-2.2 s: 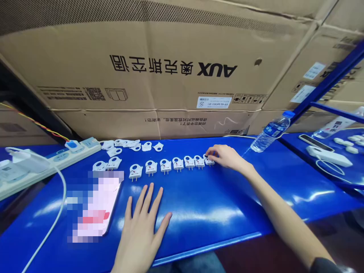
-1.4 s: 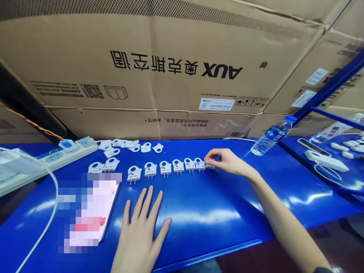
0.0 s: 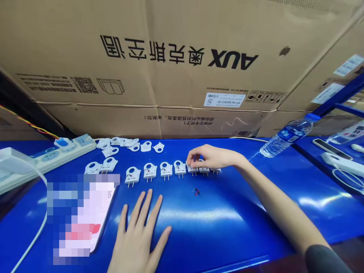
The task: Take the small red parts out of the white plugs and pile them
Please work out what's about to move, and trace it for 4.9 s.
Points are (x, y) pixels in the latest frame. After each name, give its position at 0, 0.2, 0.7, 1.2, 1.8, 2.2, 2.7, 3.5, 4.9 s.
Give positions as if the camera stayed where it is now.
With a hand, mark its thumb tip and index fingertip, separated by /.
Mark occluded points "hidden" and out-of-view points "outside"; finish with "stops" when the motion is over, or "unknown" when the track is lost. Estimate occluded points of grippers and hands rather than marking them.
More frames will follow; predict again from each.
small red and black wire: (189, 164) (189, 164) (191, 163) (186, 196) stops
small red and black wire: (179, 167) (179, 167) (179, 167) (179, 167) (176, 166) (176, 165) (183, 193) (183, 193) hidden
small red and black wire: (166, 169) (166, 169) (166, 169) (166, 169) (166, 169) (166, 169) (165, 166) (163, 168) (204, 222)
right hand: (192, 167)/(189, 168) (192, 165)/(190, 166) (195, 165)/(193, 168) (188, 163)/(185, 164) (179, 165)/(176, 167) (180, 165)/(178, 168) (170, 165)/(165, 166) (168, 168)/(165, 170) (150, 166)/(148, 168)

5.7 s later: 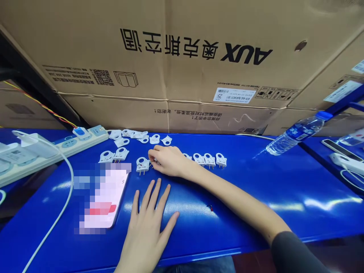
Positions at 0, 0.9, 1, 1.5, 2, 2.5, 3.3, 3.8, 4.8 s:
small red and black wire: (210, 208) (210, 208) (210, 208) (210, 208) (210, 208) (210, 208) (210, 208) (202, 202) (184, 186)
small red and black wire: (151, 159) (180, 177) (184, 188) (184, 188) (184, 188) (184, 188) (184, 188) hidden hidden
small red and black wire: (142, 165) (142, 165) (142, 165) (140, 163) (137, 163) (177, 172) (190, 187) hidden hidden
right hand: (154, 159)/(152, 159) (184, 170)/(182, 173) (179, 167)/(177, 169) (145, 159)/(140, 160) (139, 160)/(139, 163) (180, 172)/(179, 174) (207, 196)/(206, 183) (207, 201)/(204, 192) (182, 187)/(180, 182)

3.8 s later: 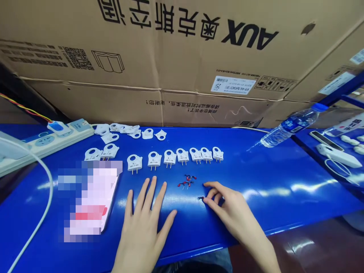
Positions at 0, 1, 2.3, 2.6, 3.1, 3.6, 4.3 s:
small red and black wire: (201, 199) (182, 183) hidden hidden hidden hidden hidden
right hand: (206, 197)/(202, 188) (179, 184)/(177, 179) (175, 182)/(166, 175) (182, 188)/(183, 168) (178, 184)/(174, 181) (194, 175)/(190, 171) (186, 176)/(180, 176)

